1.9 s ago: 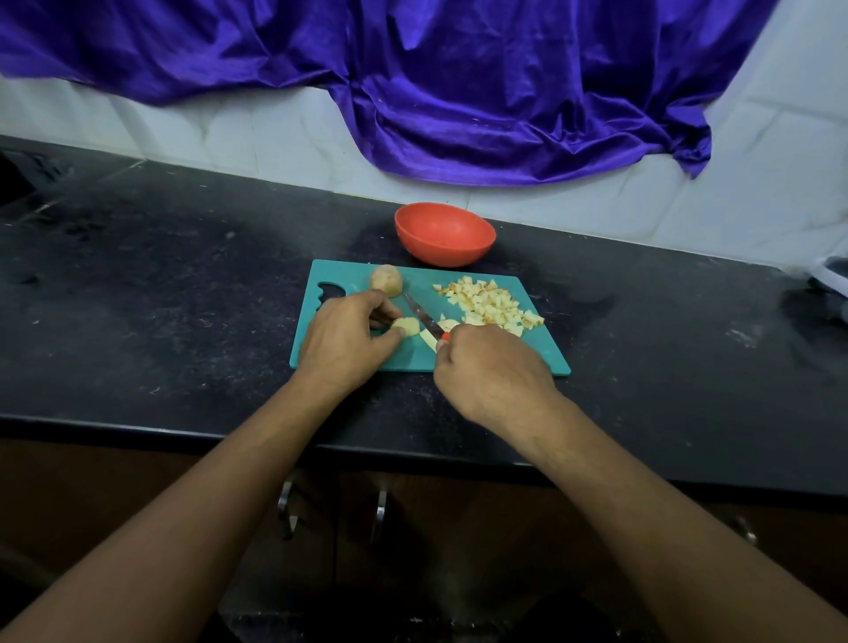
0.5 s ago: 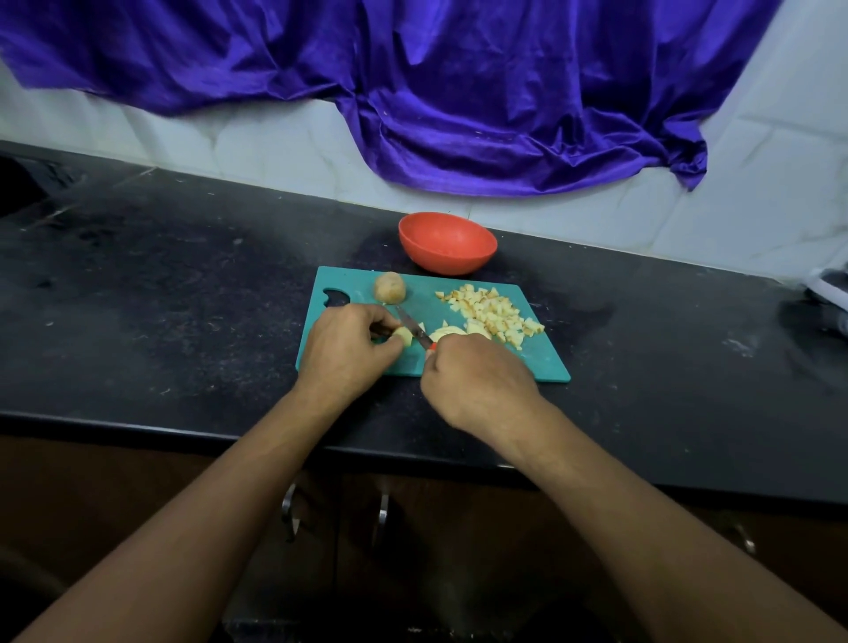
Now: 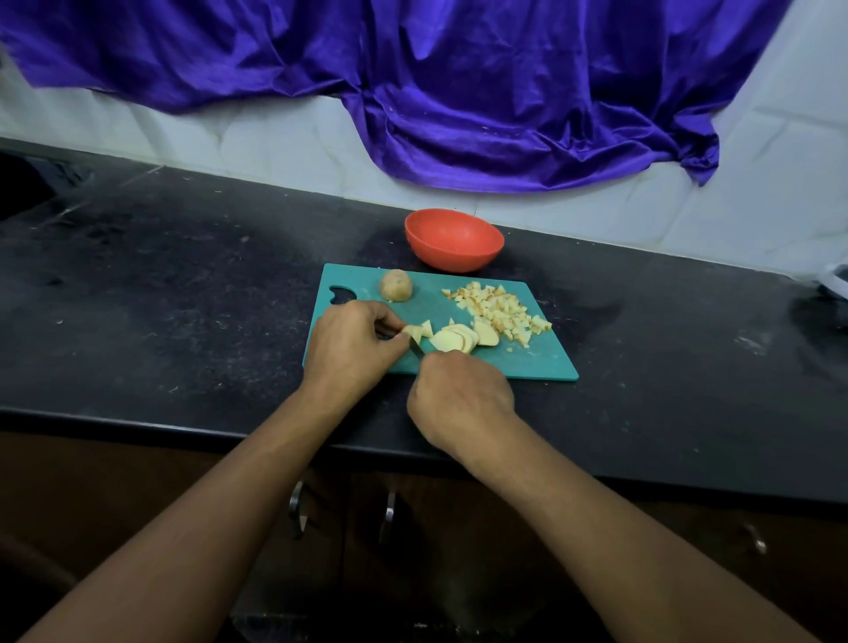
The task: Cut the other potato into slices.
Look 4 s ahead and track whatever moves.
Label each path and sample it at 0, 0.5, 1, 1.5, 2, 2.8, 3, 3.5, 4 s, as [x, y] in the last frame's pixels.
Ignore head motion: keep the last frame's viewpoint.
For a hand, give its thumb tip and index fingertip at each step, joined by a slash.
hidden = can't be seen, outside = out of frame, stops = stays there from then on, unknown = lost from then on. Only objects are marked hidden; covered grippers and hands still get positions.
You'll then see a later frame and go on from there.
small knife with orange-red handle: [417, 349] [431, 336] [423, 333] [418, 335] [408, 349] [503, 309] [524, 307] [539, 304] [539, 305]
sliced potato: [409, 333] [410, 335] [407, 334] [407, 338] [413, 337] [447, 339] [448, 339] [467, 339] [453, 330]
left hand: [408, 333]/[405, 328] [407, 334]/[402, 327] [405, 333]/[400, 333] [403, 335]/[402, 330] [402, 334]/[400, 336] [440, 351]/[419, 304] [439, 343]/[431, 312] [471, 319]/[468, 298] [468, 337]/[463, 322]
right hand: [416, 380]/[427, 376] [432, 352]/[444, 370] [421, 350]/[434, 360] [420, 359]/[431, 360] [404, 371]/[417, 370] [506, 324]/[500, 351] [522, 322]/[511, 351] [535, 319]/[521, 347] [535, 317]/[521, 345]

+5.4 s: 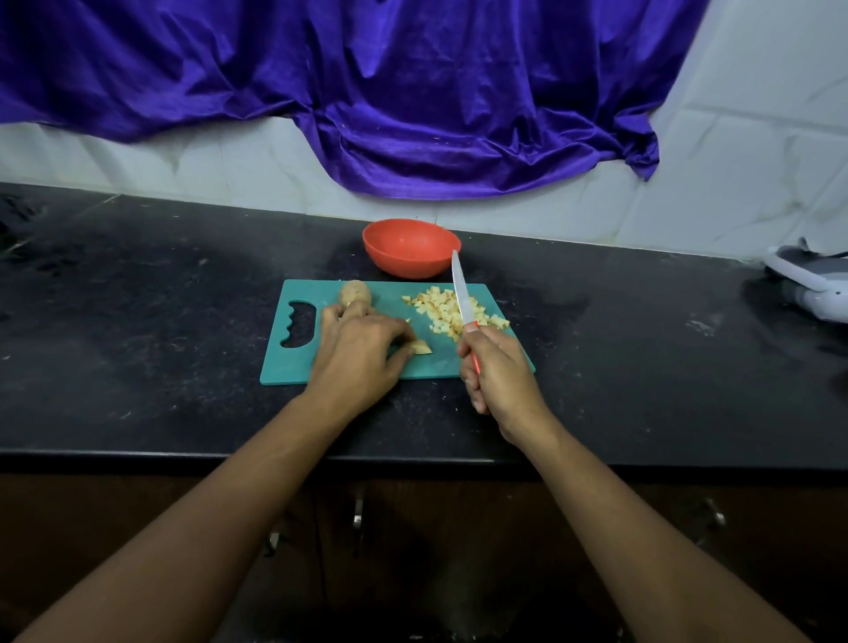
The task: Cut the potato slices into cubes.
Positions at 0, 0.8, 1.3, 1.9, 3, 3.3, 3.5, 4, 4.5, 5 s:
small knife with orange-red handle: [466, 310] [437, 351] [436, 361] [432, 350] [430, 352] [421, 350] [419, 353] [449, 341] [434, 350] [429, 358]
left hand: [414, 343]/[410, 333] [418, 353]/[416, 345] [423, 348]/[414, 345] [417, 350]/[412, 346] [413, 351]/[412, 345] [412, 352]/[409, 349] [411, 351]/[408, 349] [417, 348]/[414, 343] [415, 355]/[412, 353] [416, 355]/[412, 358]
right hand: [470, 325]/[459, 355] [433, 367]/[444, 381] [435, 387]/[448, 385] [432, 365]/[440, 386] [430, 368]/[440, 389] [425, 379]/[436, 376] [430, 390]/[439, 384] [456, 360]/[455, 375] [437, 361]/[448, 389] [429, 368]/[441, 375]

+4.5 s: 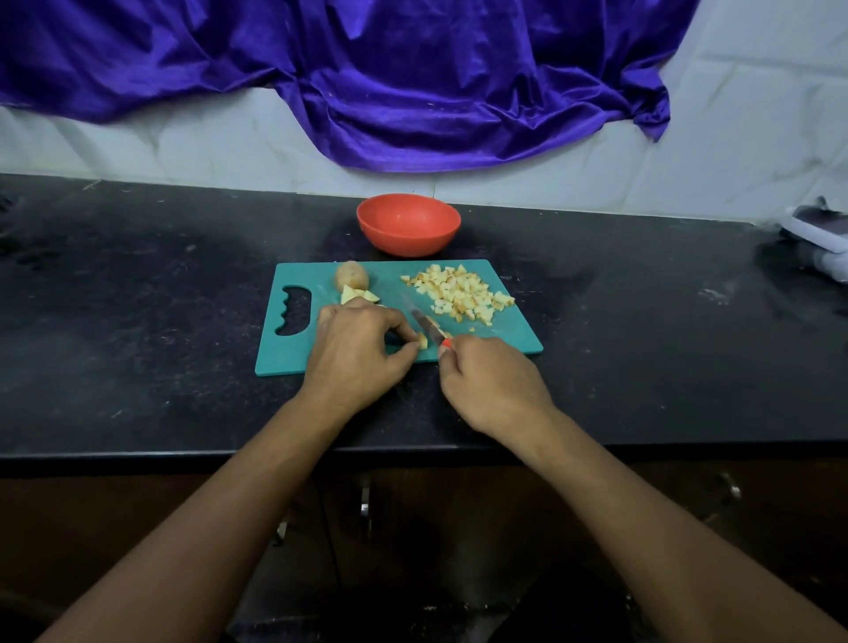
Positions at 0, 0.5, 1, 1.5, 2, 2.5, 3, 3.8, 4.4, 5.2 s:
small knife with orange-red handle: [436, 333] [431, 341] [429, 338] [429, 331] [466, 314] [440, 308] [423, 306] [419, 292] [419, 288] [413, 318]
left hand: [416, 339]/[413, 336] [418, 339]/[414, 341] [416, 340]/[412, 344] [417, 337]/[412, 335] [418, 336]/[419, 308] [413, 336]/[423, 317] [414, 339]/[421, 326] [422, 333]/[412, 322] stops
right hand: [440, 344]/[452, 373] [431, 352]/[445, 358] [430, 357]/[446, 360] [440, 344]/[451, 373] [463, 331]/[485, 353] [450, 334]/[450, 338] [439, 336]/[435, 328] [430, 329]/[424, 316] [423, 321]/[422, 315] [435, 353]/[421, 304]

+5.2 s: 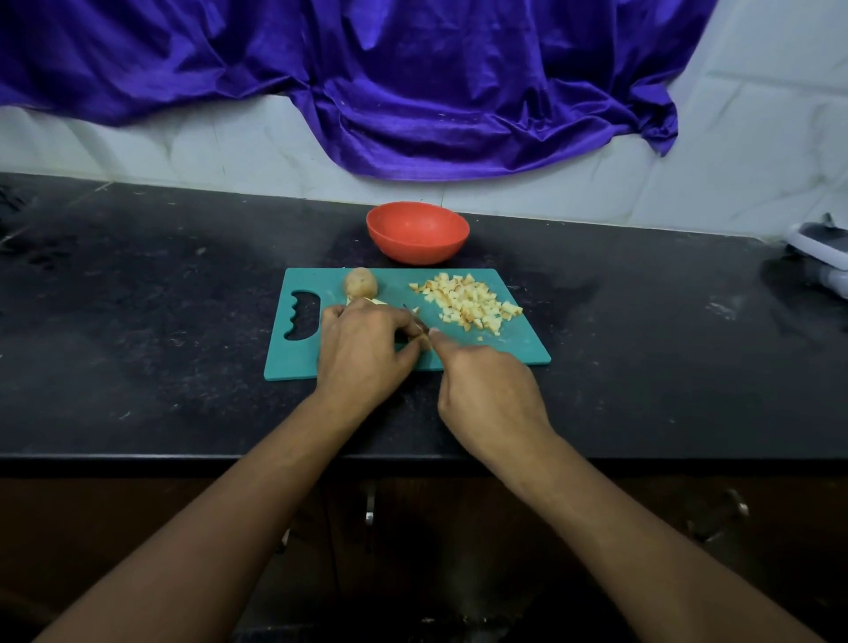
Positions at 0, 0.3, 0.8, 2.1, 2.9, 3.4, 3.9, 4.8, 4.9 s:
small knife with orange-red handle: [423, 326] [418, 324] [451, 337] [427, 346] [445, 345] [454, 308] [448, 308] [448, 333] [443, 338]
sliced potato: [423, 341] [417, 341] [422, 341] [418, 336] [387, 326] [388, 323] [395, 325] [416, 337] [416, 335]
left hand: [418, 332]/[416, 327] [415, 331]/[415, 327] [423, 334]/[415, 325] [418, 334]/[413, 327] [389, 332]/[404, 323] [383, 325]/[393, 310] [397, 324]/[398, 309] [417, 334]/[410, 329] [419, 332]/[409, 329]
right hand: [444, 361]/[431, 313] [434, 362]/[427, 309] [469, 348]/[450, 320] [443, 379]/[428, 327] [478, 363]/[453, 336] [468, 318]/[455, 293] [463, 326]/[449, 294] [459, 348]/[446, 312] [455, 352]/[443, 316]

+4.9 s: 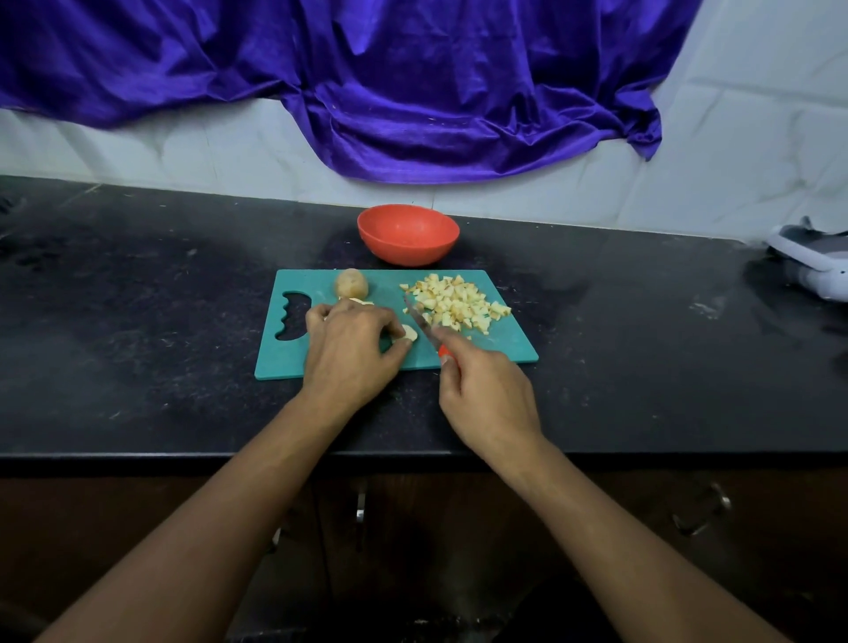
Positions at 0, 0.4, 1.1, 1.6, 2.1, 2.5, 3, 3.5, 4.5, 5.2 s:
small knife with orange-red handle: [432, 337] [418, 335] [413, 331] [410, 331] [407, 337] [424, 342] [454, 320] [450, 327] [435, 333] [435, 335]
left hand: [409, 332]/[399, 329] [403, 331]/[397, 330] [402, 332]/[398, 328] [395, 335]/[396, 332] [395, 336]/[395, 339] [396, 336]/[396, 334] [401, 334]/[422, 317] [412, 337]/[404, 323] stops
right hand: [444, 350]/[432, 315] [434, 362]/[424, 320] [434, 355]/[422, 318] [431, 359]/[418, 319] [429, 363]/[413, 323] [436, 354]/[420, 320] [467, 338]/[461, 305] [457, 347]/[452, 312] [445, 352]/[437, 315] [442, 352]/[436, 314]

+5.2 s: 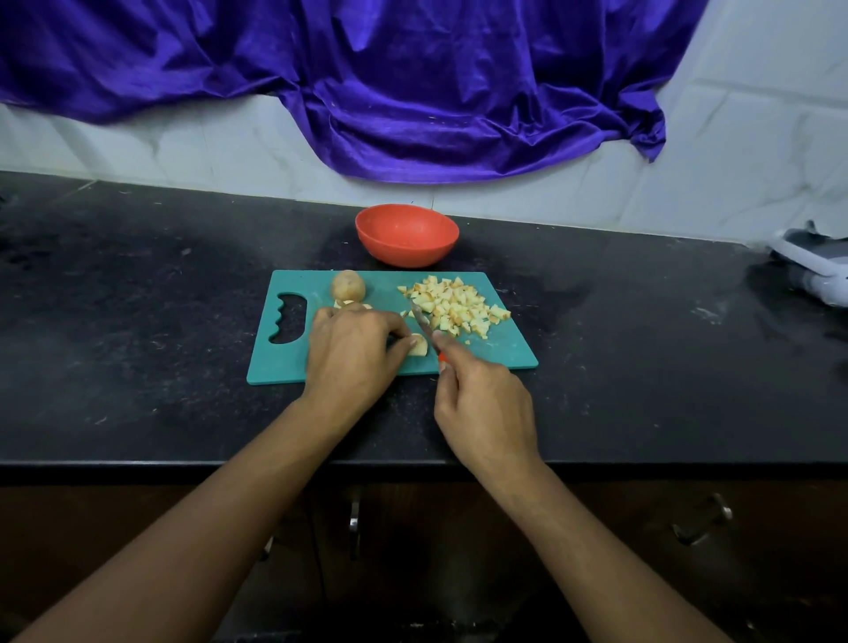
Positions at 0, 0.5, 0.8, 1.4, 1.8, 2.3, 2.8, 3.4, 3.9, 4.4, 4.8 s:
small knife with orange-red handle: [432, 339] [418, 341] [421, 339] [434, 345] [431, 344] [447, 344] [432, 346] [417, 337] [427, 351] [416, 345] [446, 340]
right hand: [440, 357]/[433, 318] [433, 367]/[422, 324] [441, 363]/[423, 326] [456, 363]/[437, 334] [454, 366]/[434, 332] [459, 350]/[443, 323] [448, 359]/[430, 325] [437, 355]/[418, 324] [442, 364]/[423, 329] [441, 364]/[420, 331] [456, 351]/[443, 323]

